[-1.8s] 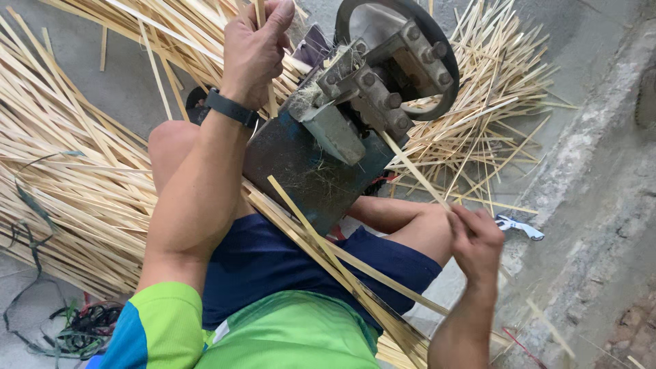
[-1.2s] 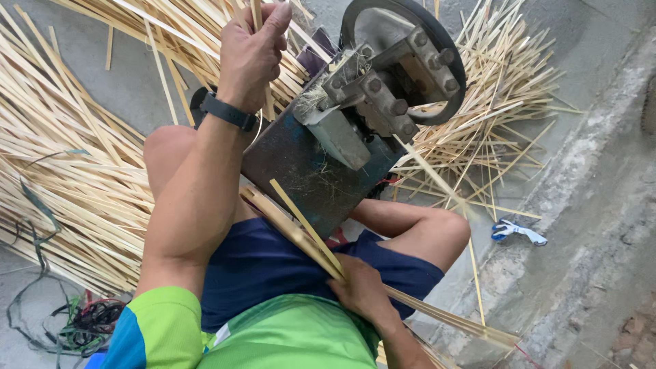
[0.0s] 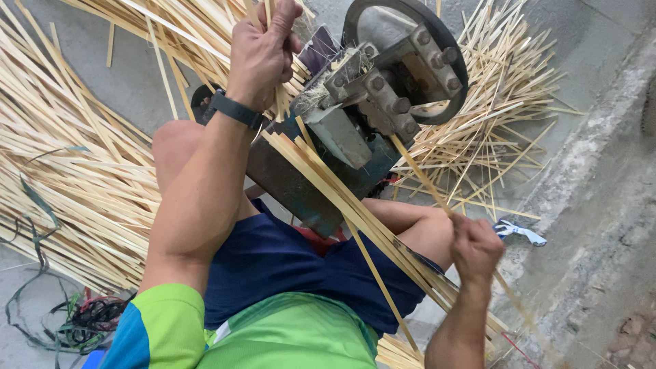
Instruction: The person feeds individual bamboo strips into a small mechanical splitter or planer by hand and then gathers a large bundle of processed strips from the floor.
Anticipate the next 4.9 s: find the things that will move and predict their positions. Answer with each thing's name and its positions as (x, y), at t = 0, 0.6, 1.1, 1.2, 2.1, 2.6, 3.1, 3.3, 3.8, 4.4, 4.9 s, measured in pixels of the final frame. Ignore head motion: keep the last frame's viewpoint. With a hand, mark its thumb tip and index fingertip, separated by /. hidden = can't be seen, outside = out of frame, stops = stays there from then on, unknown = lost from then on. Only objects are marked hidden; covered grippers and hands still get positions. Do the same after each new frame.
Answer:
small bunch of bamboo strips: (271, 26) (277, 25) (278, 33) (275, 31) (265, 30) (267, 18) (236, 11) (254, 16) (278, 18) (245, 37) (266, 22)
loose bunch of thin bamboo strips: (374, 228) (378, 232) (374, 233) (374, 233) (374, 233) (380, 240) (373, 231) stops
left hand: (286, 3)/(297, 19) (282, 9)/(299, 19) outside (249, 0)/(283, 6) (293, 19)/(301, 37) (293, 11)/(304, 21) outside/(267, 23) (286, 2)/(287, 19) (305, 6)/(320, 15) outside/(246, 6) (309, 14)/(299, 22)
right hand: (458, 215)/(460, 213) (376, 234)/(381, 223) (444, 233)/(445, 229) (463, 230)/(459, 228) (433, 200)/(436, 191) (383, 240)/(386, 232) (453, 204)/(451, 203) (428, 184)/(430, 174) (405, 216)/(410, 208) (483, 227)/(479, 230) (450, 203)/(452, 199)

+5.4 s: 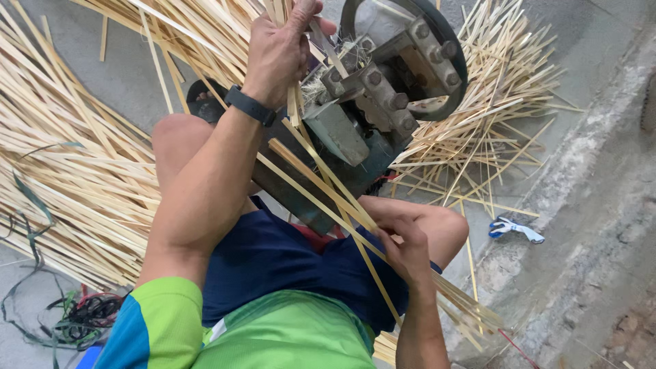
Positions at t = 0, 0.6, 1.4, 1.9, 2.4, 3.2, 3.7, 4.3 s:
small bunch of bamboo strips: (280, 15) (262, 49) (270, 63) (273, 69) (268, 37) (262, 17) stops
loose bunch of thin bamboo strips: (374, 228) (384, 217) (384, 217) (390, 219) (362, 226) stops
left hand: (307, 1)/(323, 13) outside/(257, 15) outside/(266, 24) outside/(271, 27) outside/(283, 30) outside/(296, 26) outside/(294, 26) outside/(293, 19)
right hand: (377, 230)/(379, 222) (471, 230)/(479, 221) (435, 203)/(443, 190) (388, 215)/(391, 208) (443, 201)/(446, 197) (420, 229)/(419, 227) (376, 220)/(380, 209) (452, 216)/(463, 209)

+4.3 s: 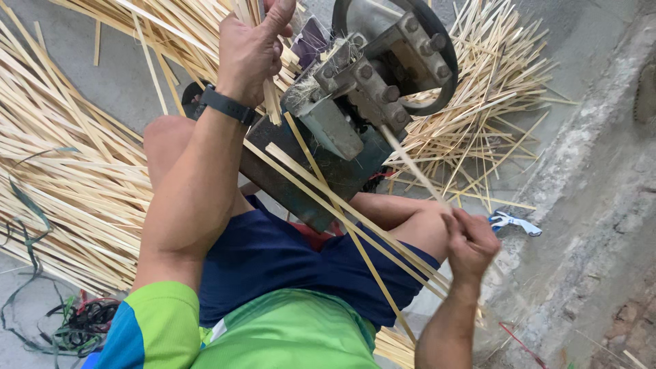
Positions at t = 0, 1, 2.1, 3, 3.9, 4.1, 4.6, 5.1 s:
right hand: (448, 214)/(458, 206) (421, 231)/(421, 226) (416, 236)/(413, 232) (363, 244)/(368, 237) (483, 246)/(487, 240) (472, 233)/(479, 226) (356, 247)/(356, 241) (468, 227)/(475, 221)

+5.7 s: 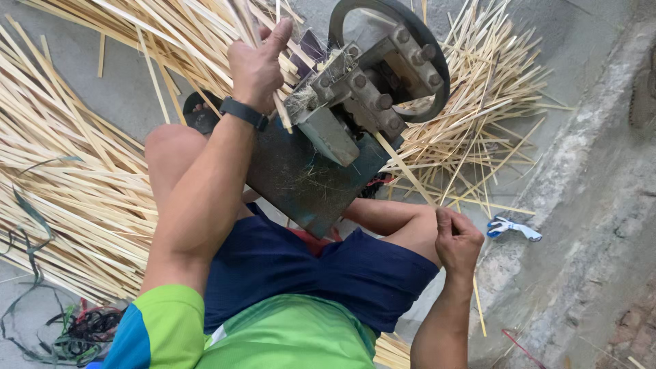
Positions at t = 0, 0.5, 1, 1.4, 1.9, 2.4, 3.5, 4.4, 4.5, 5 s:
small bunch of bamboo strips: (249, 31) (241, 25) (534, 161) hidden hidden hidden hidden hidden hidden hidden
single thin bamboo strip: (441, 213) (434, 186) (424, 143) (608, 298) (582, 311) (399, 277) (328, 252) (492, 220) (491, 197) hidden
green plastic strap: (33, 213) (33, 213) (33, 213) (33, 213) (33, 213) (33, 213) (33, 213) (33, 213) (33, 213) (58, 260)
left hand: (288, 19)/(277, 21) (254, 9)/(258, 14) (460, 232)/(483, 220) (541, 184)/(539, 156) (421, 289)/(426, 279) (223, 184)/(192, 167) (55, 120)/(71, 120) (167, 195)/(130, 178) (145, 209)/(111, 199) (104, 232)/(46, 237)
right hand: (439, 209)/(442, 206) (387, 238)/(388, 232) (391, 260)/(390, 245) (503, 303)/(502, 300) (513, 268)/(502, 265) (559, 263)/(569, 256) (563, 223)/(550, 207) (501, 195)/(486, 199) (461, 186)/(446, 191) (328, 177)/(322, 182)

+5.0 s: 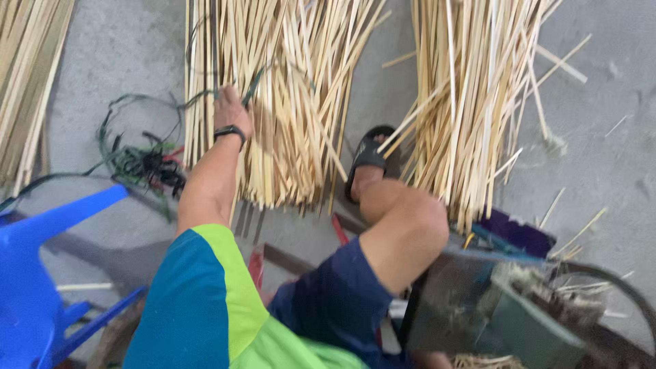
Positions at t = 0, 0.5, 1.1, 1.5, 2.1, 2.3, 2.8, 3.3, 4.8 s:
green plastic strap: (210, 94) (128, 127) (133, 147) stops
large bundle of bamboo strips: (277, 82) (277, 82) (277, 82) (265, 95) (275, 107) (293, 106) (310, 105) (285, 116) (229, 197)
left hand: (253, 113)/(228, 76) (137, 125)/(115, 128) (222, 168)/(197, 154) (216, 109)/(167, 114) (258, 115)/(232, 127) (295, 134)/(257, 118) (316, 137)/(273, 118) (290, 158)/(278, 131) (237, 266)/(264, 195)
right hand: (509, 310)/(493, 303) (491, 288)/(476, 281) (435, 273)/(422, 267) (362, 164)/(360, 165) (331, 132)/(345, 138) (320, 123)/(332, 128) (320, 118)/(322, 127) (295, 151)/(309, 137) (268, 297)/(296, 231)

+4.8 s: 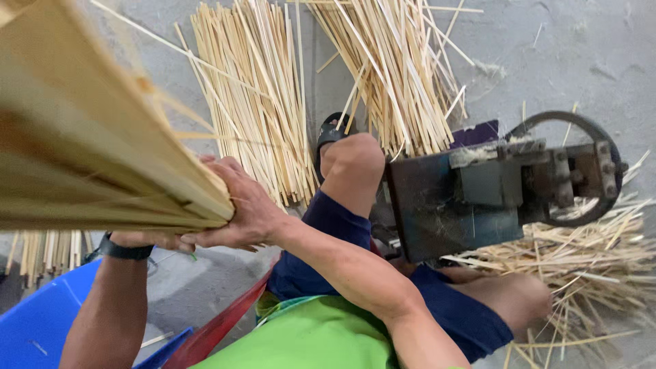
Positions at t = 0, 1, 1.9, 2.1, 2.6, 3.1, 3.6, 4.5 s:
large bundle of bamboo strips: (133, 164) (170, 264) (171, 276) (172, 264) (198, 228) (67, 147) (277, 56) (466, 245)
left hand: (183, 243)/(189, 173) (148, 315)/(158, 223) (203, 305)/(177, 225) (216, 275)/(198, 234) (245, 260)/(240, 224) (114, 131)/(106, 82) (304, 99)/(337, 84) (464, 245)/(488, 244)
right hand: (197, 240)/(196, 166) (208, 318)/(194, 219) (222, 321)/(189, 233) (211, 296)/(195, 236) (245, 271)/(236, 222) (37, 261)/outside (343, 192)/(371, 118) (439, 296)/(475, 253)

